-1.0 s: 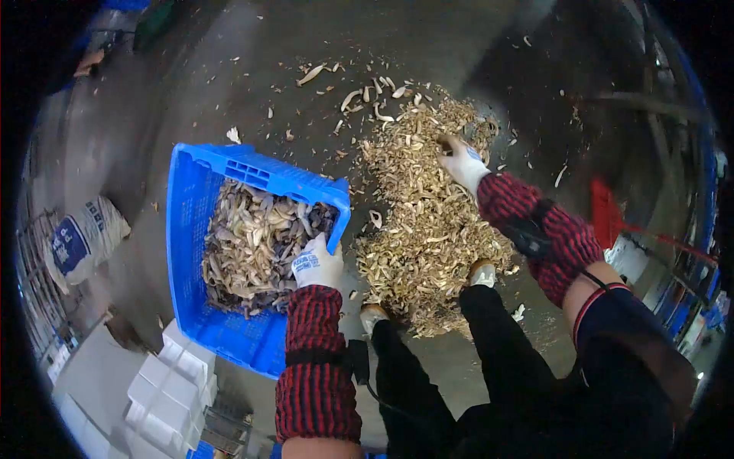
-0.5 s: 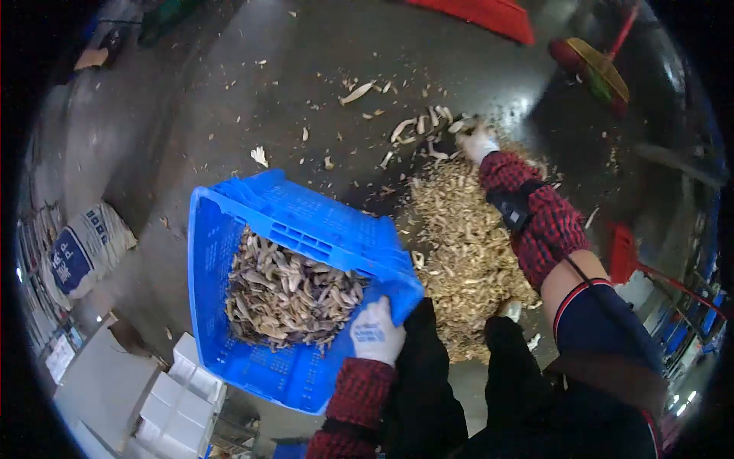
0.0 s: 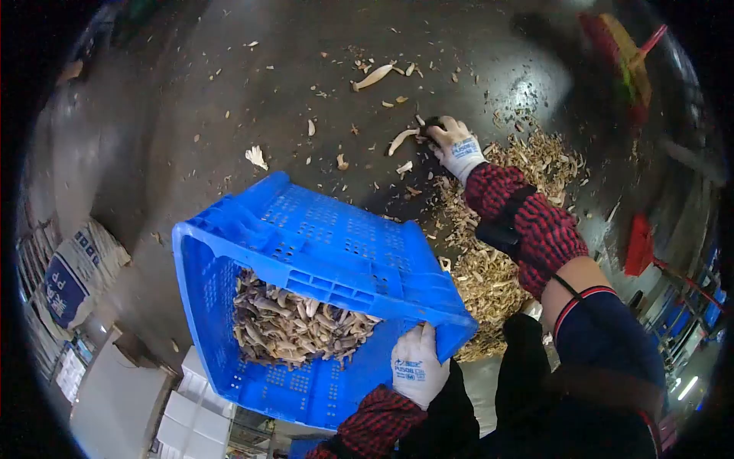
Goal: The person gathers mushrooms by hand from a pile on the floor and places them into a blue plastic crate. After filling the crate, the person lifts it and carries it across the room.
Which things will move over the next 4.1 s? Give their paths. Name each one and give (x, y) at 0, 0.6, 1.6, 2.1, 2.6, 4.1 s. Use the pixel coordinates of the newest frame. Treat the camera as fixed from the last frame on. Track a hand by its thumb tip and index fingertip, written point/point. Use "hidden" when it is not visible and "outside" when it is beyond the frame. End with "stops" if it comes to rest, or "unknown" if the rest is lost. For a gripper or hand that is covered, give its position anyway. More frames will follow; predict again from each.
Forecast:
blue plastic crate of mushrooms: (315, 301) (316, 302) (385, 332) (408, 327) (398, 342) (332, 359)
handful of mushroom pieces: (427, 130) (382, 141) hidden hidden hidden hidden
left hand: (443, 350)/(429, 322) (444, 352)/(429, 324) (424, 339)/(411, 325) (423, 337)/(408, 323) (424, 338)/(415, 325) (279, 412)/(272, 414)
right hand: (431, 145)/(429, 127) (407, 145)/(395, 124) (561, 219)/(568, 199) (542, 265)/(549, 248) (543, 285)/(542, 273) (432, 336)/(438, 312)

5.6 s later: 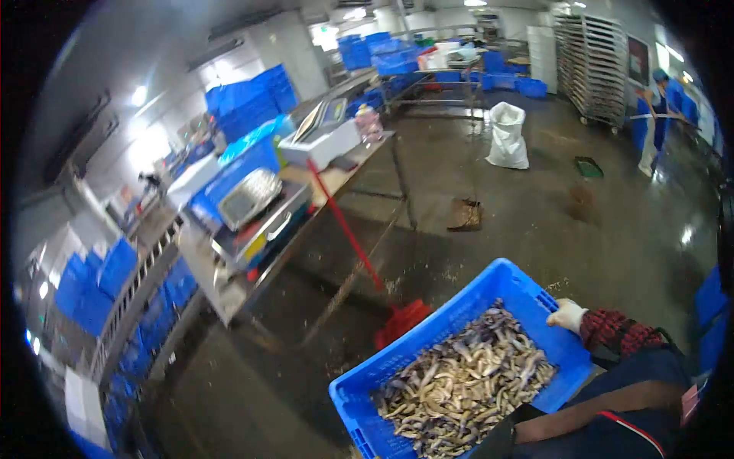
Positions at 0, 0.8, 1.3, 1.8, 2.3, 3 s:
blue plastic crate of mushrooms: (468, 373) (508, 276) (516, 211) (537, 187) (535, 145) (532, 116)
left hand: outside/(371, 458) (427, 266)/(419, 272) (448, 183)/(443, 189) (476, 165)/(472, 167) (482, 127)/(482, 127) (490, 104)/(489, 106)
right hand: (548, 324)/(549, 317) (593, 315)/(595, 309) (585, 284)/(589, 280) (597, 239)/(601, 239) (595, 197)/(602, 200) (588, 145)/(590, 147)

